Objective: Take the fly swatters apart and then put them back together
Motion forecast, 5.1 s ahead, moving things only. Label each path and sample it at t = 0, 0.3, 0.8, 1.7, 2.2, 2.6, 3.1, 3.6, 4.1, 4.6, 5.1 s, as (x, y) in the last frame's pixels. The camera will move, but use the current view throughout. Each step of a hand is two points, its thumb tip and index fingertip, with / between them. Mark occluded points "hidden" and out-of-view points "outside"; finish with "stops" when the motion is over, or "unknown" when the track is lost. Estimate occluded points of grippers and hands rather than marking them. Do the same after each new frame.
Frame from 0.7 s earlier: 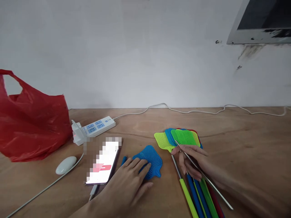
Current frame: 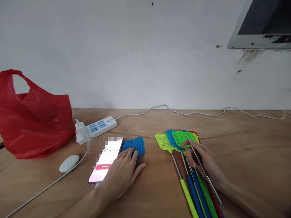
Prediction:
metal swatter rod: (204, 170) (204, 172) (206, 173) (205, 175) (205, 176) (205, 175) (205, 175) (207, 174) (177, 164) (166, 167) (165, 173)
blue swatter handle grip: (127, 177) (127, 177) (127, 177) hidden hidden (119, 167) (118, 168) stops
left hand: (145, 163)/(139, 157) (144, 161)/(140, 155) (120, 147)/(116, 136) (138, 164)/(139, 163) (144, 170)/(143, 157) (150, 192)/(148, 163) (149, 190)/(150, 161) (150, 185)/(146, 160) (154, 173)/(153, 165) (155, 175)/(150, 184) (153, 177)/(151, 183)
right hand: (187, 140)/(183, 148) (188, 142)/(183, 152) (192, 143)/(185, 152) (190, 145)/(183, 153) (189, 144)/(183, 153) (189, 144)/(183, 154) (189, 145)/(182, 154) (193, 141)/(188, 155) (187, 145)/(182, 150) (178, 159)/(176, 159) (174, 175)/(166, 171)

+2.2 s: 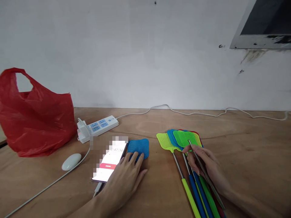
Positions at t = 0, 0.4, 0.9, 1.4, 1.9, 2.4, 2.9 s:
metal swatter rod: (206, 175) (207, 175) (207, 175) (209, 174) (178, 163) (168, 166) (167, 172)
left hand: (145, 169)/(144, 156) (151, 191)/(150, 162) (151, 189)/(151, 160) (151, 184)/(147, 159) (156, 172)/(155, 164) (156, 174)/(151, 183) (155, 176)/(153, 182)
right hand: (191, 144)/(184, 153) (191, 144)/(184, 153) (191, 144)/(184, 153) (194, 141)/(190, 155) (189, 144)/(184, 150) (180, 159)/(177, 159) (176, 174)/(167, 170)

